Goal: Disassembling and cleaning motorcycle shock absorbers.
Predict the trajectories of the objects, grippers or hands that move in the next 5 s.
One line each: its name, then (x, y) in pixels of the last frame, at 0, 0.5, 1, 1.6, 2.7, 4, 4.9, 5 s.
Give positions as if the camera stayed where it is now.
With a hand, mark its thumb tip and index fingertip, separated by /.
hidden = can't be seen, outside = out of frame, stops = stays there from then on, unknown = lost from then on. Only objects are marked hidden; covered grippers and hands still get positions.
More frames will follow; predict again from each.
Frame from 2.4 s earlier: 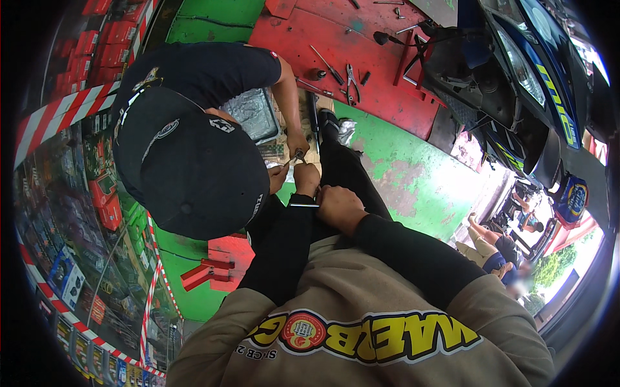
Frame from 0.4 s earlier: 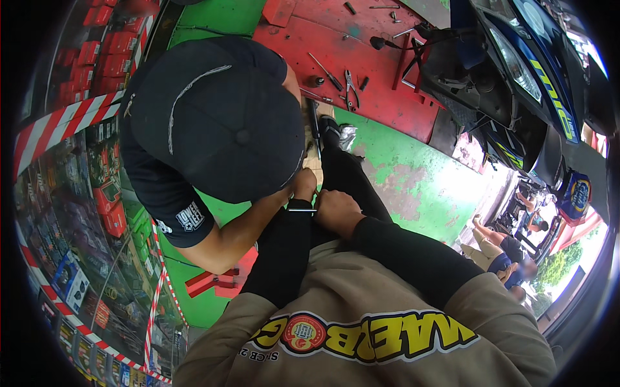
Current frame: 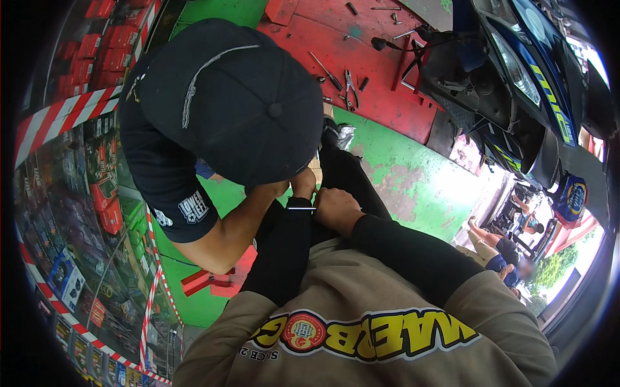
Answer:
left hand: (302, 171)/(301, 172) (310, 173)/(309, 174) (309, 167)/(310, 166) (315, 168)/(316, 172) (312, 167)/(312, 172) (308, 173)/(308, 178) stops

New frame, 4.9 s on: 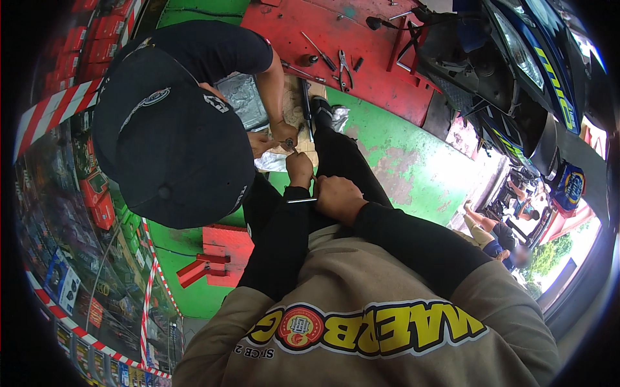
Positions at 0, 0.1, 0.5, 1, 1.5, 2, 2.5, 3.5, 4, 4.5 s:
left hand: (302, 154)/(303, 160) (303, 154)/(303, 159) (302, 153)/(303, 158) (300, 154)/(301, 159) (300, 154)/(300, 157) (306, 152)/(304, 150) (304, 156)/(306, 159) (308, 162)/(310, 163) (304, 155)/(306, 155) (308, 147)/(306, 148)

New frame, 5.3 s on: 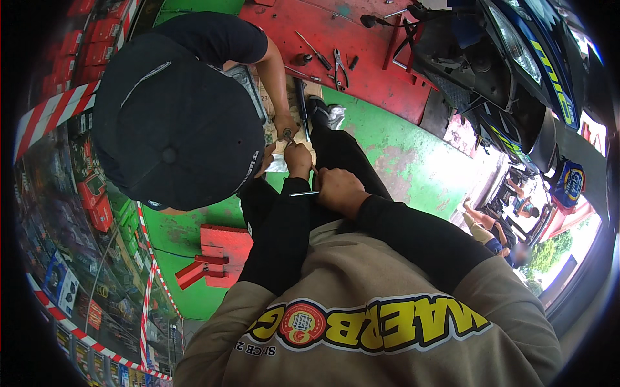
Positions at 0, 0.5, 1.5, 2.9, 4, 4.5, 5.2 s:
left hand: (302, 145)/(302, 149) (300, 147)/(303, 152) (297, 155)/(298, 161) (299, 156)/(300, 161) (303, 159)/(301, 162) (304, 161)/(300, 161) (302, 151)/(300, 153)

